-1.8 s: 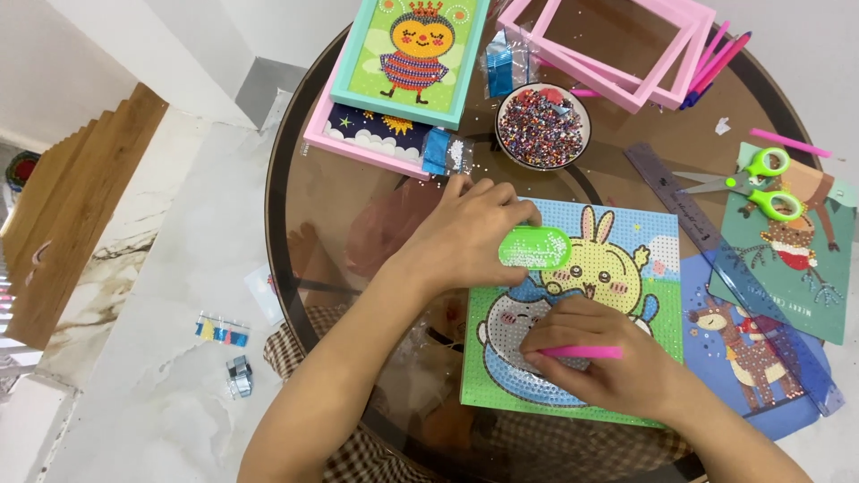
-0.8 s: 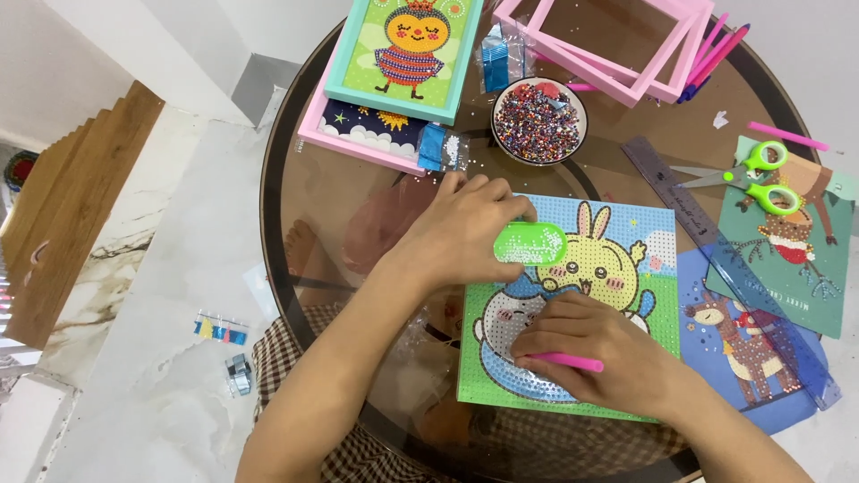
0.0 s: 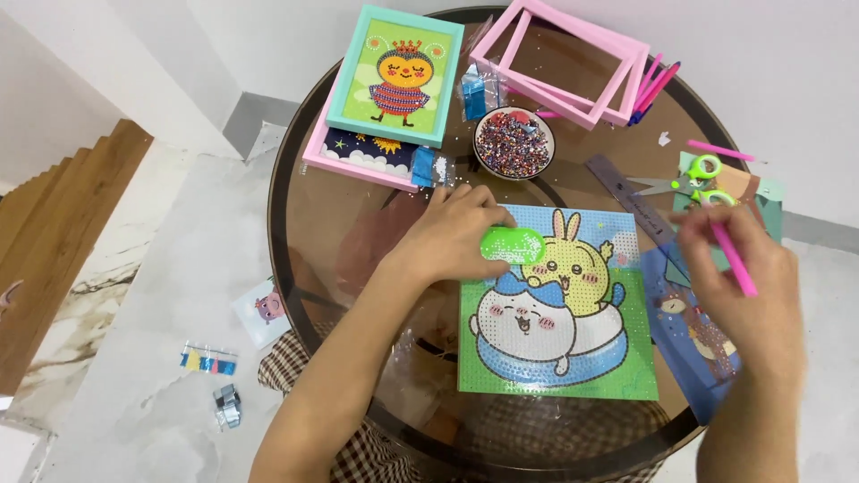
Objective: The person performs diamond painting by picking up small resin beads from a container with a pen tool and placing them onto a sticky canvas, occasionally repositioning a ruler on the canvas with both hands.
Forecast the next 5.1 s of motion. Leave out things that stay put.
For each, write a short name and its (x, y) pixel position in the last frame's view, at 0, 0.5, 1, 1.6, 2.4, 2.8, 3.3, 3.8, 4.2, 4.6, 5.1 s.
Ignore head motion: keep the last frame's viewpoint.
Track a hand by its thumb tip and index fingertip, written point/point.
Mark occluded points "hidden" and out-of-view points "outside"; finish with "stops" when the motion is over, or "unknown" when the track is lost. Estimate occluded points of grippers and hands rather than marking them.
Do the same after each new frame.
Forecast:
pink diamond painting pen: (727, 250) (737, 312) (774, 319) (729, 403) (737, 304) (664, 298) (568, 248) (571, 249) (567, 255) (566, 256) (557, 268)
translucent blue ruler: (654, 231) (680, 256) (697, 280) (630, 388) (688, 287) (668, 269) stops
left hand: (499, 268)/(506, 225) (496, 276)/(509, 215) (513, 236)/(511, 183) (519, 249)/(520, 181) (500, 292)/(502, 227) (496, 275)/(498, 236) stops
right hand: (688, 246)/(693, 233) (686, 308)/(723, 295) (715, 322)/(751, 300) (677, 385)/(719, 385) (696, 286)/(736, 294) (632, 256)/(607, 250) (534, 244)/(523, 251) (535, 243)/(523, 246) (528, 245)/(519, 246) (530, 246)/(519, 247) (518, 256)/(508, 252)

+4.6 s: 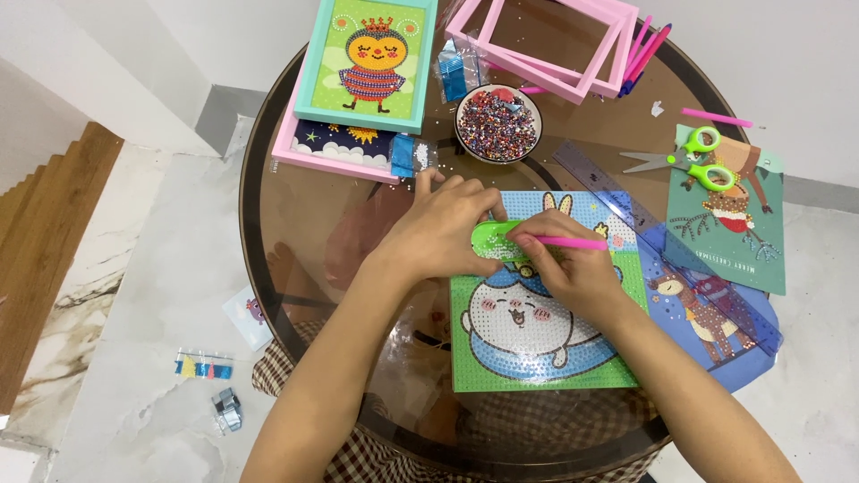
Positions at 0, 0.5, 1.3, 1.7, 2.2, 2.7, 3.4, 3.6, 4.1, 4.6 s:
pink diamond painting pen: (561, 241) (551, 255) (598, 281) (568, 345) (558, 344) (683, 300) (728, 297) (782, 329) (698, 413) (763, 295)
translucent blue ruler: (668, 246) (668, 246) (668, 246) (668, 246) (668, 246) (668, 246) (667, 261) (711, 249) (638, 370) (726, 248)
left hand: (489, 268)/(492, 224) (490, 269)/(494, 226) (492, 267)/(496, 224) (493, 268)/(496, 225) (493, 267)/(496, 226) (496, 267)/(493, 227) (520, 246)/(501, 179) (506, 195)/(493, 153) (514, 358)/(565, 215) (526, 308)/(529, 307)
right hand: (522, 233)/(510, 235) (509, 246)/(498, 242) (546, 280)/(528, 276) (524, 354)/(514, 356) (518, 354)/(512, 353) (613, 298)/(603, 299) (671, 300)/(709, 289) (720, 316)/(756, 316) (672, 416)/(670, 406) (729, 286)/(750, 284)

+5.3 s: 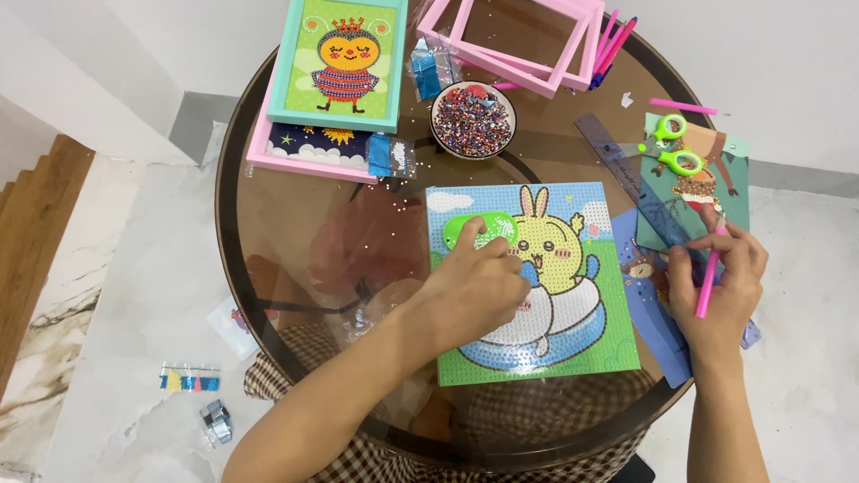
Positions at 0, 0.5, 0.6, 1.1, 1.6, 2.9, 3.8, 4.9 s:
pink diamond painting pen: (710, 268) (711, 267) (711, 267) (716, 268) (718, 265) (755, 272) (581, 233) (549, 206)
left hand: (507, 295)/(505, 294) (492, 260)/(482, 265) (480, 252)/(474, 254) (471, 239)/(474, 237) (498, 302)/(498, 302) (525, 259)/(518, 251) (425, 190)/(430, 187) (477, 258)/(475, 214)
right hand: (680, 255)/(697, 248) (677, 253)/(694, 244) (677, 253)/(694, 245) (684, 253)/(701, 244) (694, 247)/(702, 240) (738, 247)/(738, 237) (550, 212)/(546, 192) (522, 227)/(514, 222)

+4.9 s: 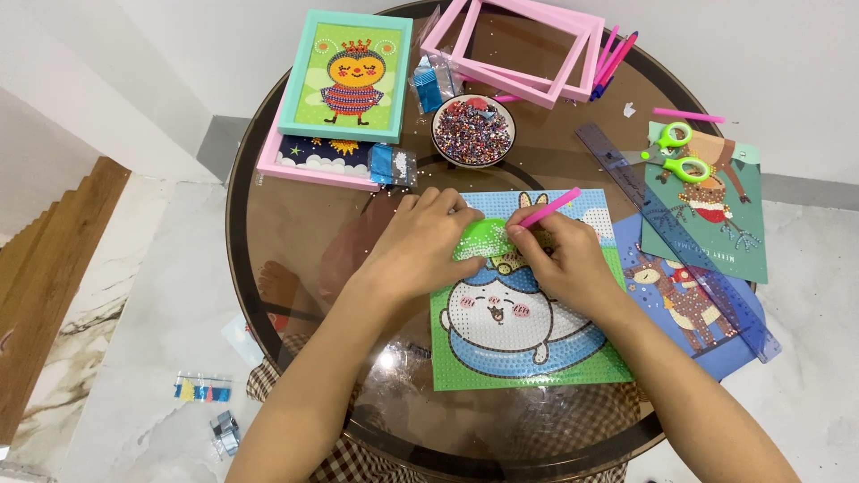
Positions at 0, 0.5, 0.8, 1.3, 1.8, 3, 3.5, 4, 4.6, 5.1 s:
pink diamond painting pen: (544, 212) (539, 218) (536, 223) (539, 221) (556, 225) (500, 335) (799, 221) (730, 274) (733, 262) (760, 354)
translucent blue ruler: (678, 241) (678, 241) (678, 241) (678, 241) (678, 241) (678, 241) (678, 241) (674, 244) (680, 249) (660, 297)
left hand: (475, 264)/(473, 222) (474, 263)/(473, 220) (474, 263)/(471, 220) (472, 261)/(471, 219) (471, 261)/(471, 221) (471, 258)/(469, 220) (473, 259)/(474, 215) (487, 256)/(480, 179) (484, 232)/(473, 174) (486, 218)/(474, 163)
right hand: (517, 232)/(510, 228) (513, 237)/(505, 236) (510, 239)/(502, 239) (512, 238)/(504, 238) (518, 248)/(507, 245) (472, 344)/(471, 344) (736, 175)/(718, 181) (681, 279)/(713, 253) (677, 284)/(716, 240) (697, 310)/(720, 307)

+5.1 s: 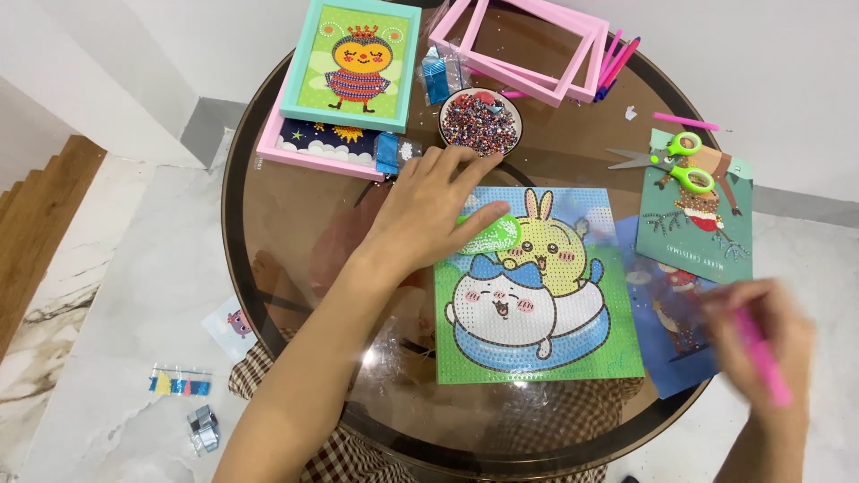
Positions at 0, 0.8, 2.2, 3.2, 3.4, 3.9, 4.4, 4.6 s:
pink diamond painting pen: (758, 352) (744, 286) (563, 212) (558, 216) (559, 215) (553, 218) (549, 217) (539, 210)
translucent blue ruler: (664, 295) (699, 249) (683, 244) stops
left hand: (504, 210)/(493, 154) (499, 247)/(486, 190) (479, 261)/(484, 212) stops
right hand: (699, 308)/(723, 306) (707, 262)/(756, 255) (529, 208)/(513, 219) (528, 210)/(513, 221) (529, 210)/(514, 219) (525, 212)/(513, 223) (521, 212)/(512, 223) (515, 213)/(512, 224)

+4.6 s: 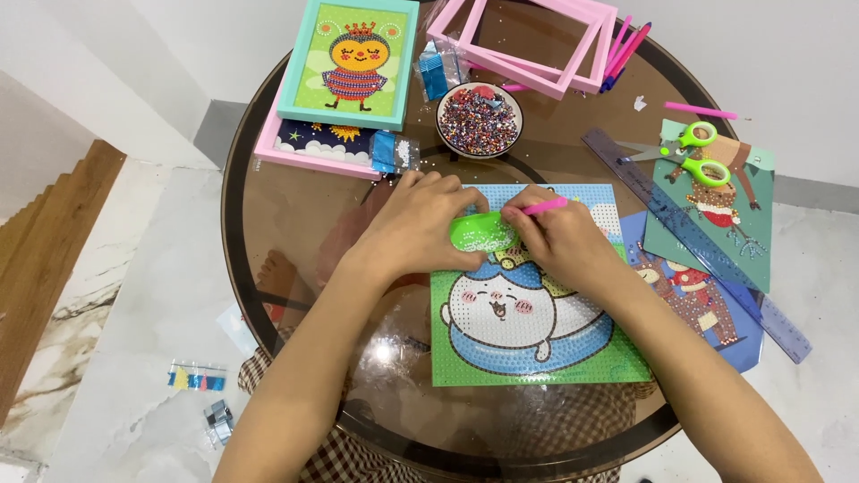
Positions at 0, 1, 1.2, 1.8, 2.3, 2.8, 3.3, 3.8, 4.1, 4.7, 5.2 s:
pink diamond painting pen: (537, 209) (602, 184) (598, 186) (553, 296) (527, 317) (516, 324) (602, 284) (743, 286) (748, 262) (772, 301) (645, 304)
green bead tray: (483, 232) (468, 209) (457, 198) (465, 212) (467, 210) stops
translucent blue ruler: (697, 244) (697, 244) (697, 244) (697, 244) (697, 244) (697, 244) (697, 244) (693, 236) (695, 242) (703, 265) (612, 333)
left hand: (476, 260)/(478, 215) (467, 237)/(464, 190) (462, 228)/(452, 179) (465, 240)/(461, 191) (466, 237)/(461, 192) (462, 238)/(463, 189) (462, 239)/(465, 188) (463, 233)/(470, 186) (474, 234)/(473, 166) (476, 183)/(469, 136) (478, 192)/(467, 147)
right hand: (512, 213)/(509, 224) (565, 182)/(538, 204) (567, 186)/(539, 207) (511, 306)/(492, 321) (483, 325)/(469, 330) (479, 336)/(477, 337) (549, 293)/(531, 300) (703, 278)/(737, 269) (702, 280)/(741, 255) (723, 273)/(751, 283) (584, 317)/(641, 306)

